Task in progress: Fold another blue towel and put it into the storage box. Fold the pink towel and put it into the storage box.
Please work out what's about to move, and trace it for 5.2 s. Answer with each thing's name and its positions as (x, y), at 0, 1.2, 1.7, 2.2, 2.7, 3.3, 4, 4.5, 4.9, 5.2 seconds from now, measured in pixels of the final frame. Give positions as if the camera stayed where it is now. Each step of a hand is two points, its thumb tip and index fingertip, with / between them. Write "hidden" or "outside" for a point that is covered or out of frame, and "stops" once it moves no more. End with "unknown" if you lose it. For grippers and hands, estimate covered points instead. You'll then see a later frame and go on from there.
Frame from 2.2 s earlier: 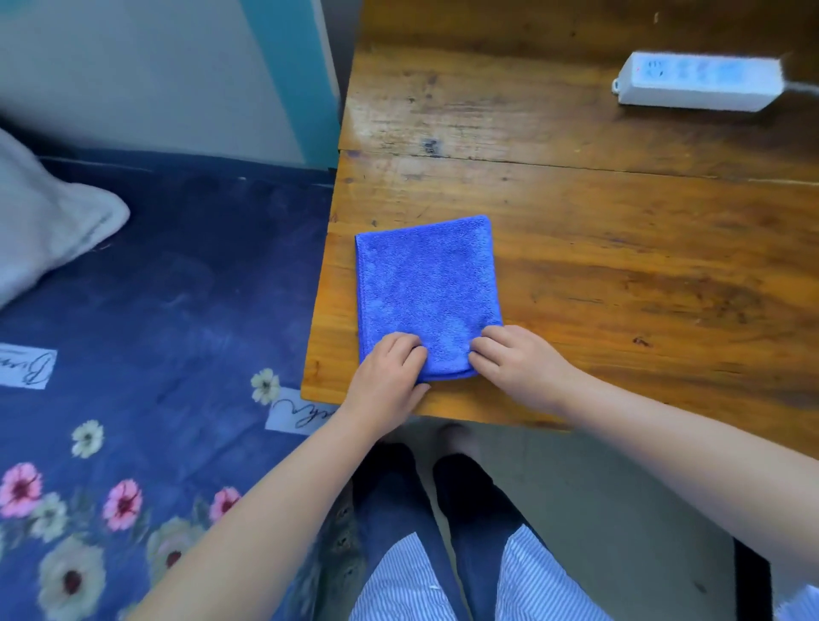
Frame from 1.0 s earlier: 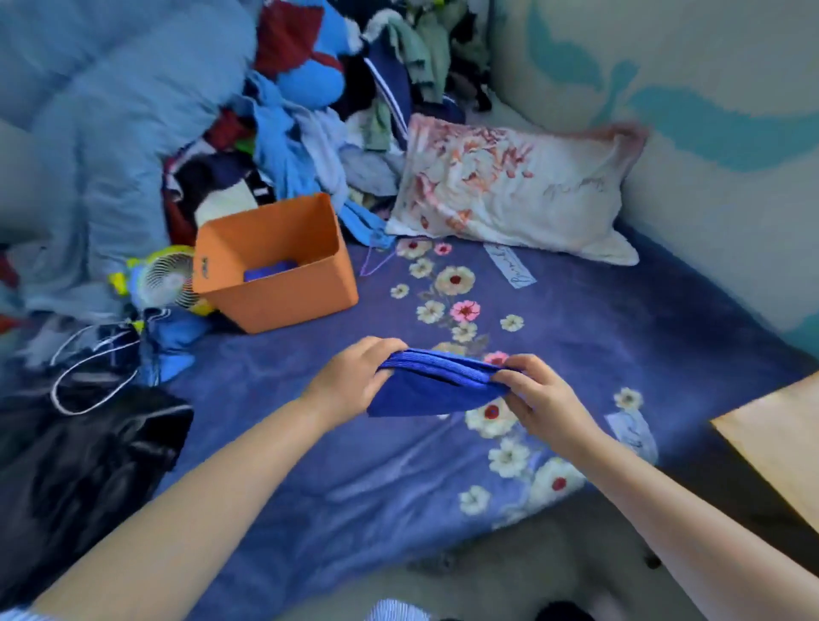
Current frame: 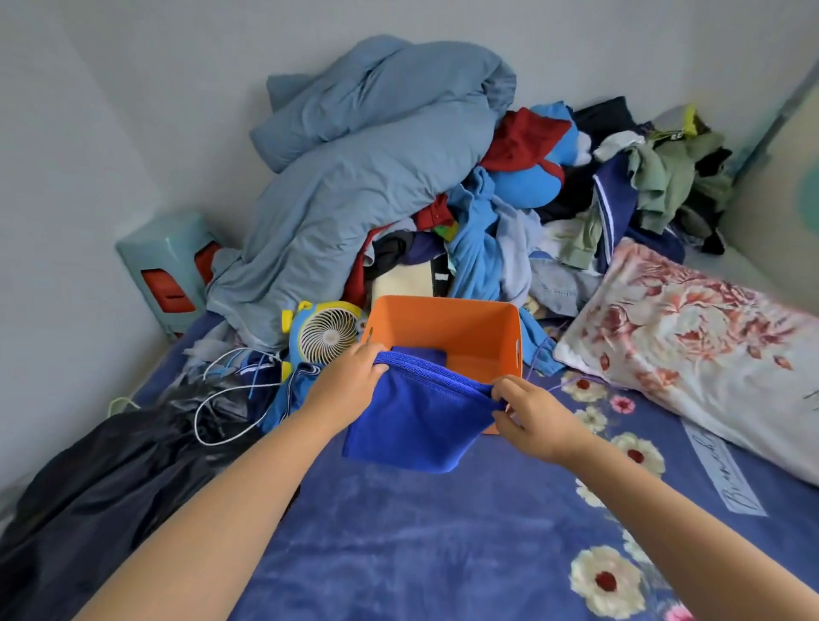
folded blue towel: (418, 415) (456, 363) (468, 370) (471, 381) (471, 381) (471, 381) hidden hidden hidden hidden
left hand: (382, 356)/(385, 356) (434, 344)/(434, 347) (451, 343)/(445, 343) (465, 384)/(459, 358) (462, 384)/(458, 359) (443, 296)/(439, 294) (558, 347)/(555, 319) unknown
right hand: (496, 408)/(501, 406) (496, 351)/(492, 349) (496, 349)/(499, 350) (482, 363)/(486, 354) (479, 372)/(485, 358) (495, 297)/(490, 296) (759, 396)/(721, 343) unknown

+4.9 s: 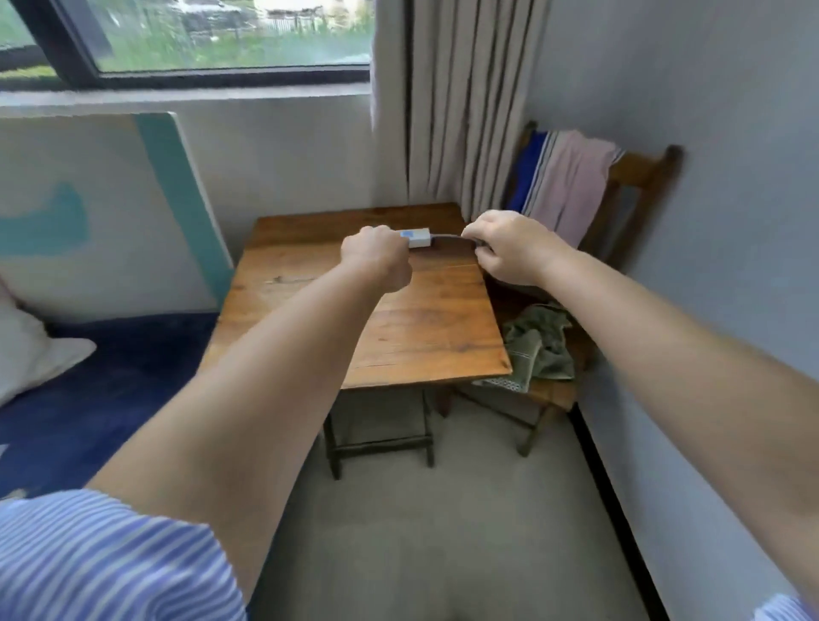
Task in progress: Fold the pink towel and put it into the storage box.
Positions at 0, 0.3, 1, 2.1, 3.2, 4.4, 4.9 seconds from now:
pink towel with striped edges: (569, 186) (569, 186) (569, 186) (591, 176) (481, 240) (303, 152) (306, 253)
left hand: (397, 259)/(394, 256) (485, 249)/(480, 248) (548, 170)/(542, 174) (573, 135)/(569, 145) (430, 128)/(432, 136) (218, 109)/(225, 112) (252, 236)/(251, 244)
right hand: (476, 243)/(460, 226) (577, 239)/(563, 231) (618, 171)/(617, 180) (637, 145)/(632, 155) (555, 125)/(552, 134) (346, 80)/(341, 83) (346, 224)/(346, 228)

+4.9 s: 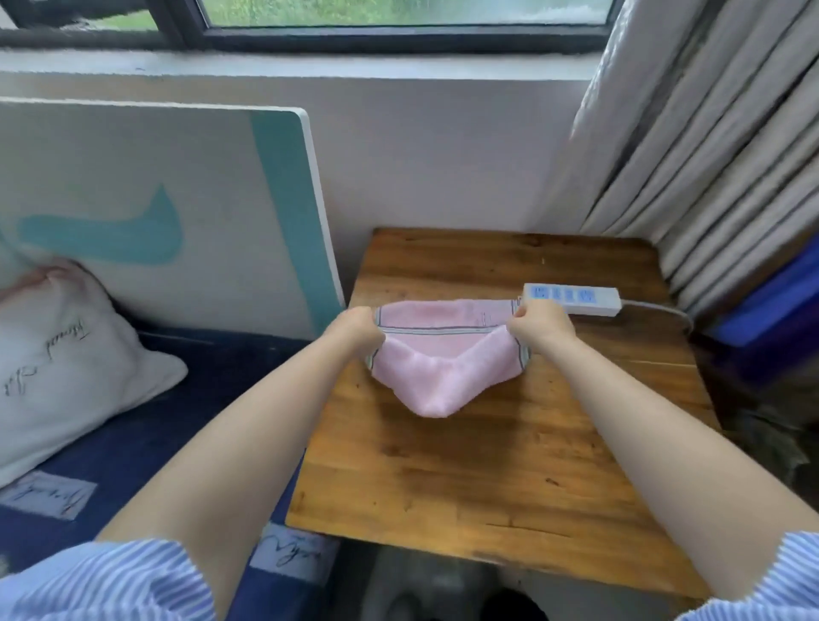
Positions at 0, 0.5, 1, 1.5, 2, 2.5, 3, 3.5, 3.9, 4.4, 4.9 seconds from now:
pink towel with striped edges: (445, 359) (438, 426) (439, 450) (442, 446) (443, 414) (446, 421) (449, 415) (447, 413) (448, 422) (446, 416) (447, 424)
left hand: (374, 334)/(369, 338) (327, 489)/(327, 504) (352, 427)/(355, 429) (366, 365)/(371, 360) (393, 342)/(389, 341) (387, 327)/(385, 332) (414, 333)/(409, 335) (406, 333)/(403, 336) (390, 328)/(387, 332) (397, 337)/(390, 338) (389, 327)/(384, 330)
right hand: (518, 326)/(513, 326) (550, 524)/(540, 528) (510, 416)/(508, 422) (500, 369)/(495, 362) (492, 355)/(493, 354) (513, 340)/(516, 335) (515, 340)/(512, 343) (524, 351)/(525, 348) (527, 347)/(526, 349) (515, 349)/(514, 348) (525, 346)/(526, 346)

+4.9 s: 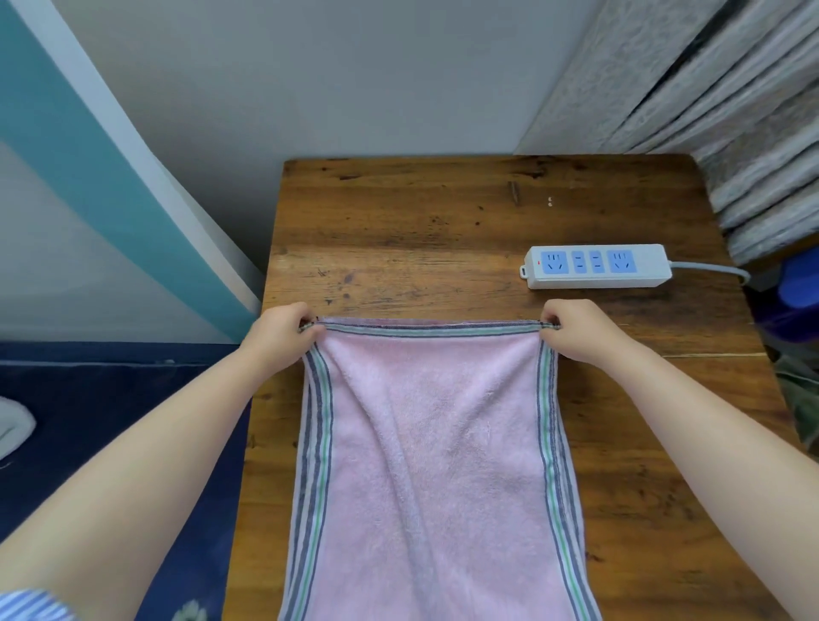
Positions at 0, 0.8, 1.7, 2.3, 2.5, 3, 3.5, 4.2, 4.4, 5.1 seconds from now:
pink towel with striped edges: (435, 471) outside (413, 227) (380, 336) (386, 371) (392, 423) (391, 428) (401, 411) (398, 417) (395, 424)

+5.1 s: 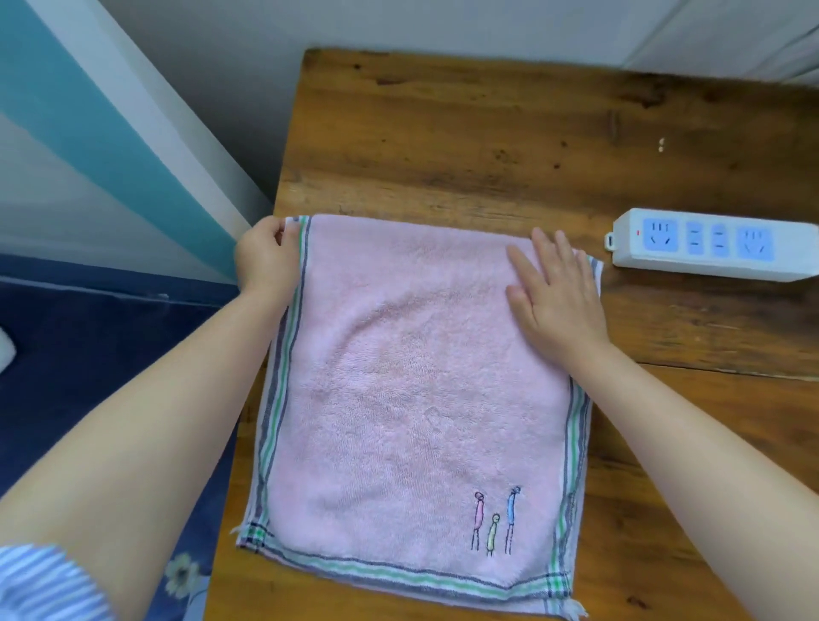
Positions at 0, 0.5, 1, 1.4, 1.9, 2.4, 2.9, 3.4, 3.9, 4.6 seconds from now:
pink towel with striped edges: (422, 407) (426, 391) (426, 391) (426, 391) (426, 391) (423, 404) (424, 400) (421, 405) (419, 444) (421, 430)
left hand: (285, 213)/(295, 237) (388, 288)/(379, 245) (330, 339)/(311, 290) (332, 464)/(325, 388) (315, 589)/(314, 547) (287, 560)/(303, 554) (290, 568)/(299, 546) (251, 563)/(279, 558) outside/(290, 560) (253, 521)/(262, 527)
right hand: (508, 282)/(510, 241) (443, 289)/(459, 239) (536, 313)/(558, 265) (504, 442)/(518, 383) (488, 613)/(497, 585) (541, 596)/(540, 605) (530, 618)/(512, 582) (524, 599)/(521, 602) (550, 575)/(566, 620) (570, 524)/(556, 519)

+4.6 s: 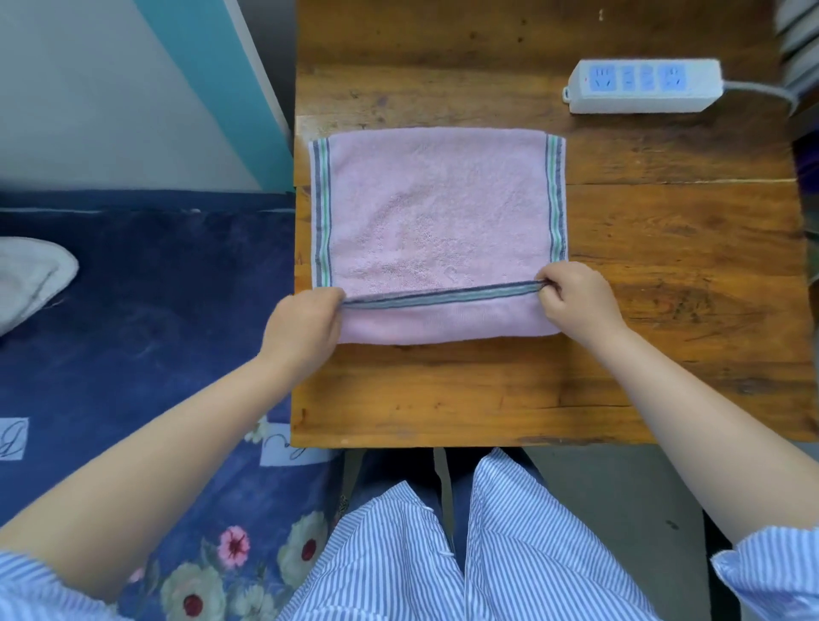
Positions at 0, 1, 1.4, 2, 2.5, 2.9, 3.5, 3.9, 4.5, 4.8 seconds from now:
pink towel with striped edges: (438, 237) (442, 194) (442, 182) (437, 192) (440, 184) (440, 184) (467, 236) (472, 240) (521, 210) (491, 231)
left hand: (324, 305)/(329, 314) (330, 111)/(322, 123) (327, 148)/(307, 148) (305, 215)/(303, 223) (412, 203)/(400, 164) (434, 231)/(415, 190) (502, 161)/(503, 142) (518, 137)/(532, 141) (535, 92)/(558, 75) (472, 139)/(482, 136)
right hand: (552, 283)/(542, 288) (549, 111)/(539, 112) (503, 158)/(510, 129) (494, 208)/(502, 175) (508, 223)/(522, 187) (542, 229)/(573, 201) (569, 235)/(577, 234) (571, 228)/(571, 233) (637, 155)/(628, 153) (592, 215)/(587, 210)

